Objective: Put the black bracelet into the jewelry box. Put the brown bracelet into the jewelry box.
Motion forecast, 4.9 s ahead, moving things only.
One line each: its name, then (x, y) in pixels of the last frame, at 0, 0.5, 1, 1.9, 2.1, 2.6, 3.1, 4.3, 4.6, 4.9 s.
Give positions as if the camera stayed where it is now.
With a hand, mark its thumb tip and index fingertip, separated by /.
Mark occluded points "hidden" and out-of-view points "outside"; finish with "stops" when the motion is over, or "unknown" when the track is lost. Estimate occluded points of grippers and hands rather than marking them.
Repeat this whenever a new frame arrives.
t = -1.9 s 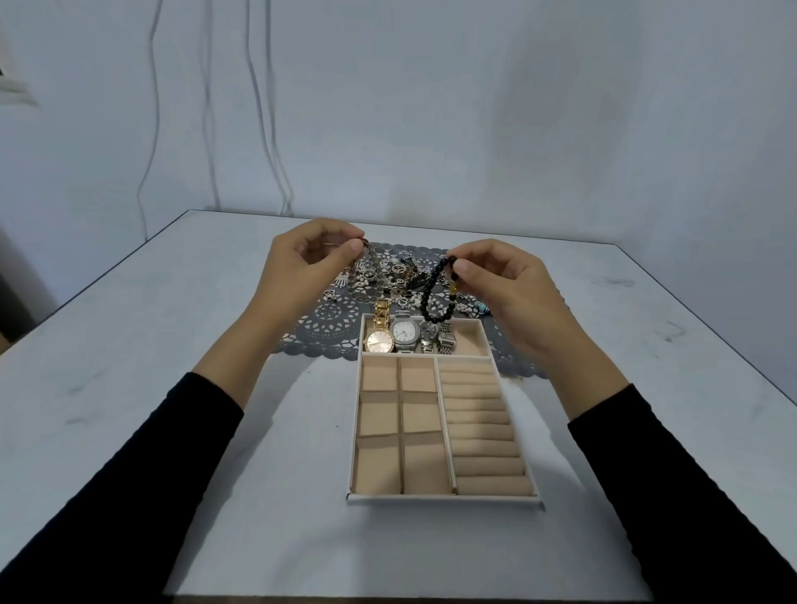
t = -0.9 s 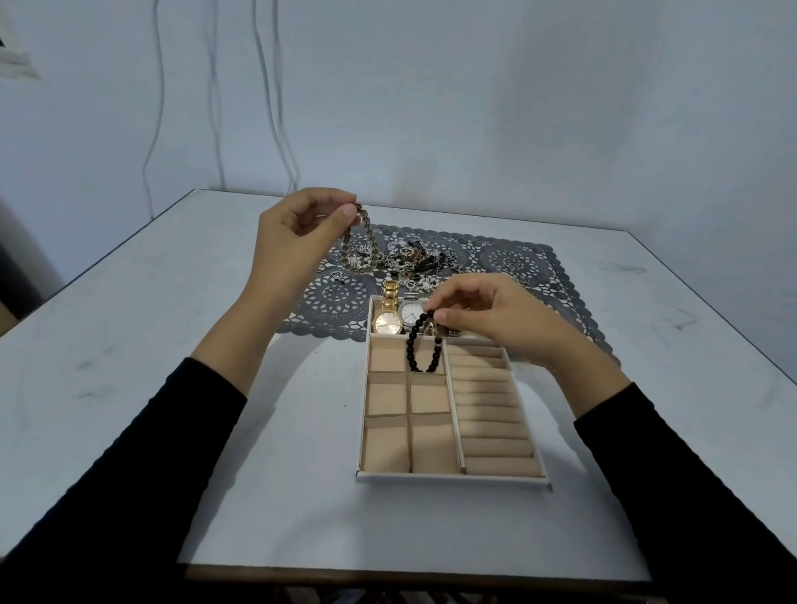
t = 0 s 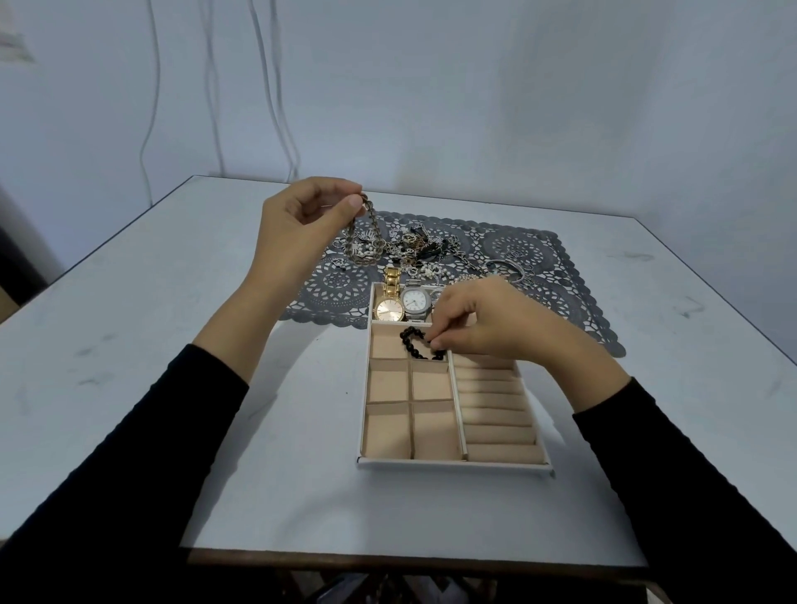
brown beaded bracelet: (364, 229) (365, 230) (365, 231) (369, 235) (379, 243) (405, 287) (388, 318) (397, 339) stops
left hand: (358, 202)/(357, 190) (359, 205)/(360, 194) (359, 205)/(359, 193) (365, 210)/(365, 197) (371, 216)/(374, 203) (400, 263)/(404, 248) (387, 292)/(391, 282) (399, 336)/(399, 328) (393, 339)/(399, 333) (394, 341)/(406, 323)
right hand: (430, 347)/(424, 339) (408, 336)/(392, 330) (414, 342)/(405, 335) (460, 310)/(450, 295) (505, 310)/(498, 289) (517, 336)/(520, 316) (517, 336)/(520, 315) (517, 335)/(519, 317) (519, 336)/(522, 329) (518, 335)/(519, 320)

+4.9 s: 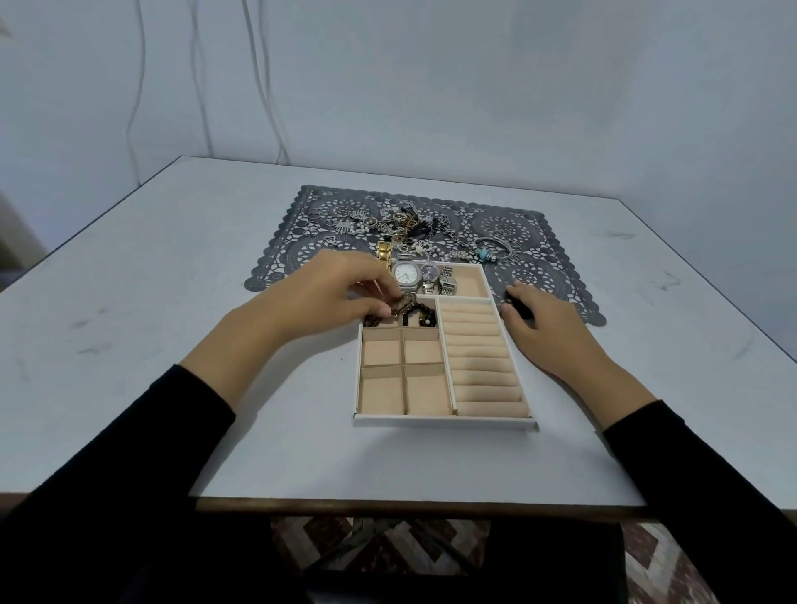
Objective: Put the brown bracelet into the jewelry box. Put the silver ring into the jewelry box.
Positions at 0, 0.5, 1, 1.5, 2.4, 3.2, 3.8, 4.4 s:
left hand: (387, 311)/(398, 293) (394, 312)/(417, 293) (393, 321)/(402, 308) (386, 310)/(397, 304) (350, 239)/(357, 234) (367, 224)/(372, 215) (371, 222)/(374, 217) (368, 214)/(370, 213)
right hand: (505, 305)/(506, 293) (505, 304)/(508, 294) (504, 305)/(506, 290) (506, 305)/(512, 302) (517, 276)/(514, 267) (449, 229)/(446, 221) (402, 210)/(402, 207) (406, 209)/(404, 210)

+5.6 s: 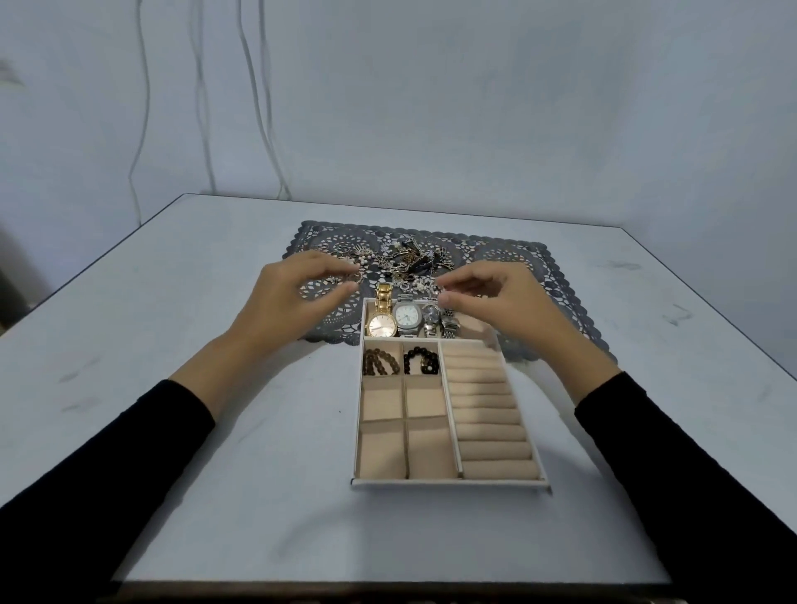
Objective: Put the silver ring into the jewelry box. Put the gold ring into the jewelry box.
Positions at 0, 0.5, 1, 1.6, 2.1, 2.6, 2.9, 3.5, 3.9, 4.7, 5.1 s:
silver ring with ornament: (438, 291) (421, 386) (422, 400) stops
gold ring: (359, 278) (369, 291) (372, 291) (372, 292) (375, 294) (386, 323) (391, 358) (391, 397) (389, 403) (385, 410) (385, 410)
left hand: (352, 288)/(355, 266) (363, 302)/(364, 279) (365, 304)/(367, 279) (367, 306)/(369, 283) (370, 308)/(370, 285) (381, 332)/(384, 315) (389, 359)/(394, 343) (389, 407)/(399, 391) (387, 408)/(399, 400) (335, 288)/(342, 277) (354, 266)/(357, 251)
right hand: (442, 300)/(438, 282) (426, 395)/(412, 372) (430, 403)/(416, 389) (425, 404)/(411, 396) (429, 405)/(412, 393) (484, 307)/(473, 291) (499, 337)/(499, 329) (502, 337)/(498, 322) (501, 339)/(496, 323) (511, 289)/(503, 283) (463, 262)/(456, 252)

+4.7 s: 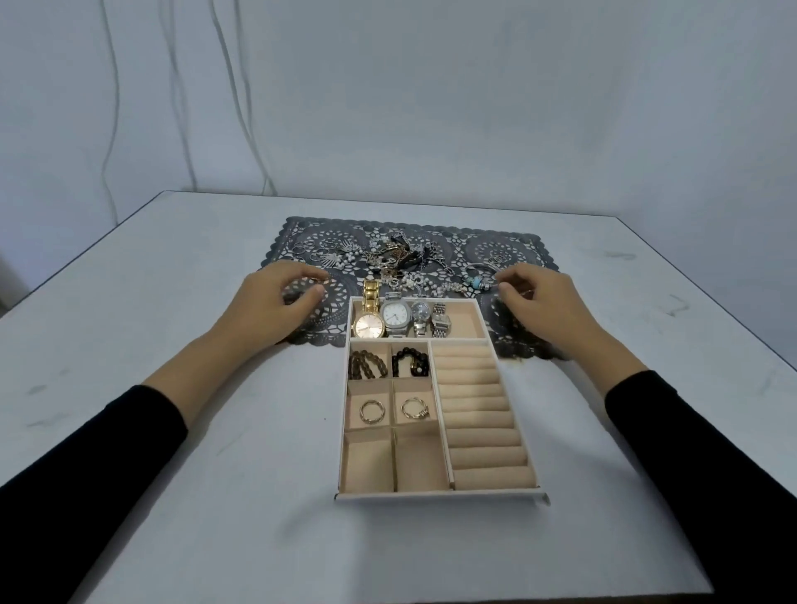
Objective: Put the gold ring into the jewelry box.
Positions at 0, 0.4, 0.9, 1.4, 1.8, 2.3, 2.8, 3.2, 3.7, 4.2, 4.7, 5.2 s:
silver fan-shaped earring: hidden hidden hidden hidden hidden hidden (344, 242) (347, 245) (346, 246) (342, 232) (332, 246) (338, 279)
thin hoop earring with pearl flower: hidden hidden hidden hidden hidden hidden hidden (388, 247) (392, 234) (404, 225) (421, 243) (415, 311)
left hand: (320, 287)/(327, 275) (341, 263)/(344, 248) (342, 245)/(350, 242) (351, 250)/(355, 245) (355, 250)/(357, 246) (357, 242)/(356, 241) (343, 226)/(346, 226) (343, 231)/(349, 230) (339, 230)/(347, 229) (334, 218)/(340, 216) (324, 233)/(331, 229) (325, 268)/(333, 261)
right hand: (503, 284)/(495, 278) (453, 256)/(447, 246) (396, 232)/(392, 221) (378, 243)/(373, 243) (391, 245)/(380, 241) (393, 247)/(388, 245) (395, 246)/(391, 244) (392, 237)/(389, 237) (397, 224)/(394, 226) (410, 213)/(410, 214) (427, 223)/(425, 224) (423, 295)/(417, 289)

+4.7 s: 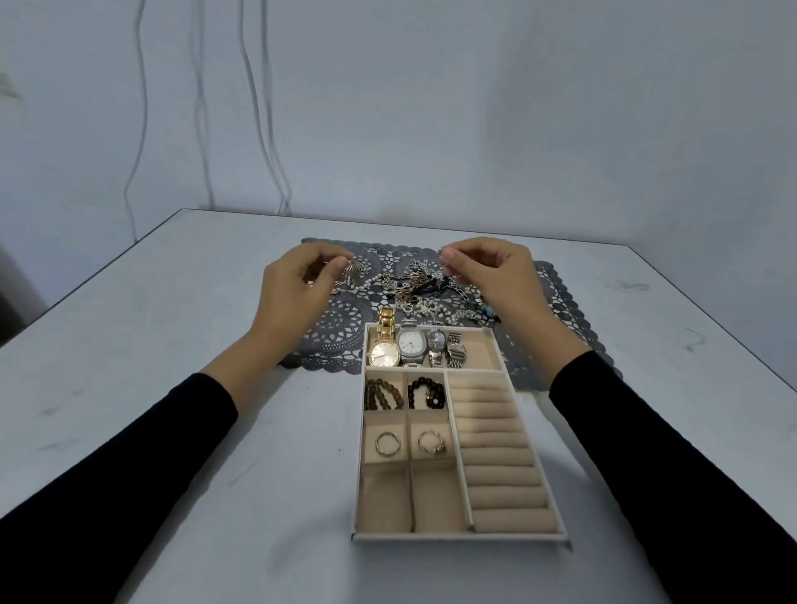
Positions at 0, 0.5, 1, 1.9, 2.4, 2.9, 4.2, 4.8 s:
silver fan-shaped earring: (350, 273) (358, 307) (367, 326) (369, 330) (370, 331) (382, 345) (385, 442) (386, 447)
thin hoop earring with pearl flower: (440, 273) (435, 342) (429, 420) (427, 437) stops
left hand: (343, 260)/(350, 256) (345, 297)/(353, 290) (354, 316)/(362, 305) (355, 319)/(364, 307) (355, 320)/(364, 307) (367, 331)/(376, 320) (394, 425)/(402, 421) (338, 325)/(349, 319)
right hand: (446, 253)/(444, 254) (444, 328)/(437, 321) (433, 399)/(429, 394) (426, 432)/(410, 421) (429, 426)/(411, 413) (510, 353)/(507, 322) (531, 380)/(531, 361) (539, 351)/(535, 341)

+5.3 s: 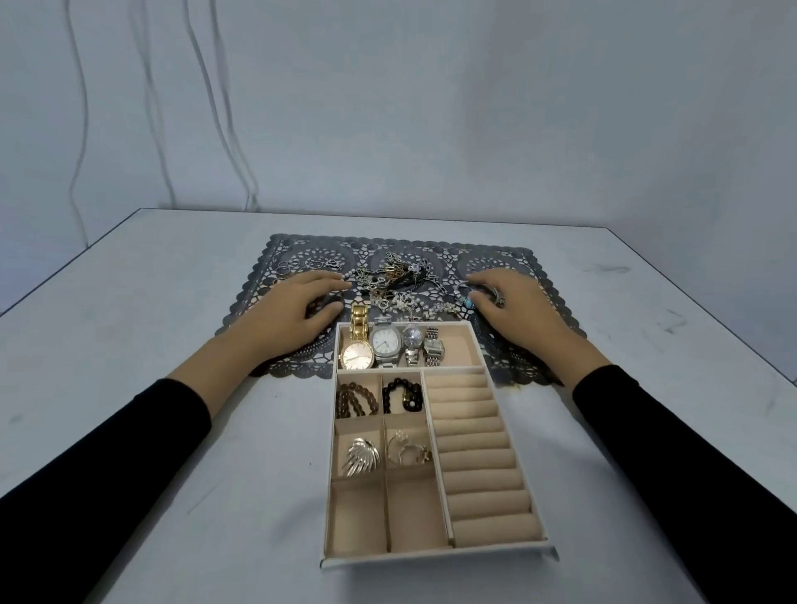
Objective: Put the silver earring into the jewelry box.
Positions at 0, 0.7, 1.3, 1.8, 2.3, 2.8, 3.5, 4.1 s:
small silver earring: hidden hidden (439, 304) (443, 294) (442, 282) stops
dangling beaded silver earring: hidden hidden (407, 303) (409, 305) (410, 307) (407, 272) (411, 281) (397, 273)
left hand: (341, 304)/(350, 285) (390, 306)/(402, 296) (404, 296)/(411, 292) (410, 296)/(416, 292) (411, 289)/(413, 292) (410, 254)/(413, 255) (406, 268)/(417, 262) (377, 252)/(394, 256)
right hand: (472, 293)/(467, 277) (431, 307)/(426, 299) (439, 304)/(440, 302) (444, 287)/(444, 285) (446, 275)/(445, 272) (451, 269)/(447, 266) (449, 275)/(445, 273) (447, 275)/(443, 272)

